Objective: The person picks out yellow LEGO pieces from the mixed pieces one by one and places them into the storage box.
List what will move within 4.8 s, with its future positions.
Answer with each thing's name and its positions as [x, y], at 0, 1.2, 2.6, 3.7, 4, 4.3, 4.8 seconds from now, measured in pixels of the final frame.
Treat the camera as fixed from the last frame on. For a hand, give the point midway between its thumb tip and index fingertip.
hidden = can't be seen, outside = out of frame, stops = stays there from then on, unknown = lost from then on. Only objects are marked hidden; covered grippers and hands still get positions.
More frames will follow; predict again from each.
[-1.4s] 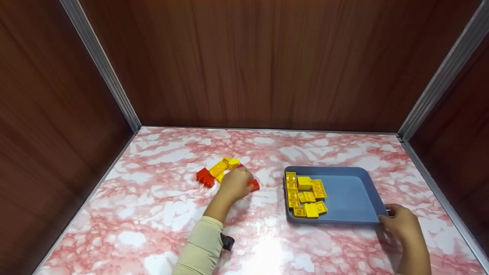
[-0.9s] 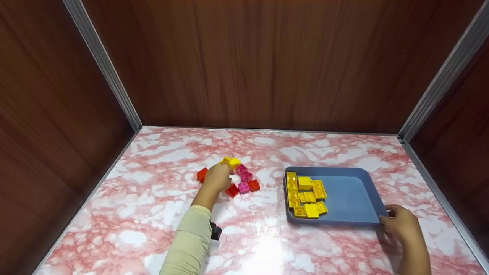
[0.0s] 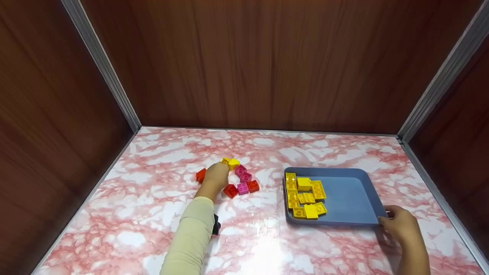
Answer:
left hand: [229, 176] [237, 176] [307, 201] [322, 204] [314, 201] [299, 196] [275, 193]

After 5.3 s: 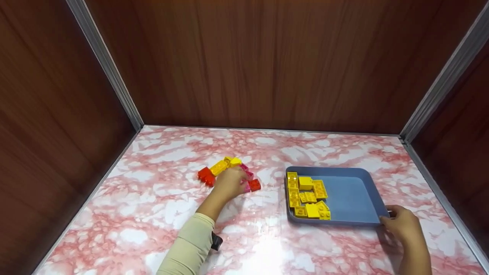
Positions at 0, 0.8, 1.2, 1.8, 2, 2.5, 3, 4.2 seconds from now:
long yellow LEGO brick: [219, 167] hidden hidden [225, 164] [228, 165] [233, 170] [246, 179] [312, 196]
left hand: [251, 178] [227, 163] [226, 166] [228, 163] [229, 164] [238, 170] [251, 180] [305, 200]

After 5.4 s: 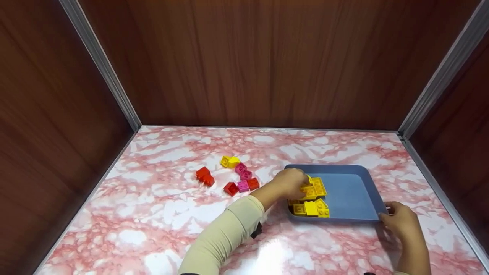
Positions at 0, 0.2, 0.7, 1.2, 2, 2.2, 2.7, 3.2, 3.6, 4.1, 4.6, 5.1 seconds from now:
small yellow LEGO brick: [233, 162] [233, 162] [233, 162] [233, 162] [233, 162] [233, 162] [237, 161] [238, 162] [238, 162] [240, 157] [253, 164] [270, 172]
left hand: [308, 187] [304, 188] [294, 185] [276, 178] [247, 161] [243, 156] [241, 158] [242, 160] [241, 159] [245, 154] [259, 158] [277, 167]

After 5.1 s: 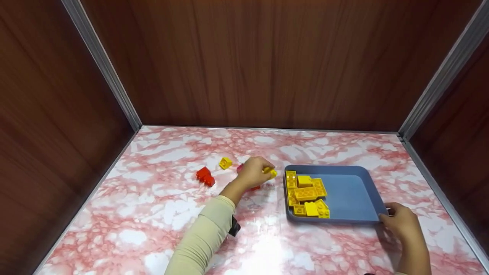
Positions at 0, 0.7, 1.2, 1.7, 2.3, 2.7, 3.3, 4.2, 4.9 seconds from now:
small yellow LEGO brick: [270, 173] [303, 196] stops
left hand: [277, 168] [308, 193] [306, 192] [304, 190] [296, 187] [280, 181] [252, 168] [235, 162] [233, 162]

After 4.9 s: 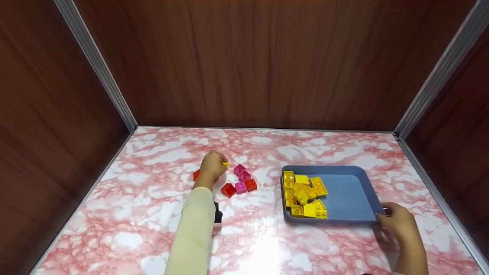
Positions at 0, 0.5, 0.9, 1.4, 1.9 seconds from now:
small yellow LEGO brick: [225, 163] [227, 165] [232, 168] [251, 179] [277, 192]
left hand: [230, 163] [233, 164] [239, 166] [258, 177] [284, 192]

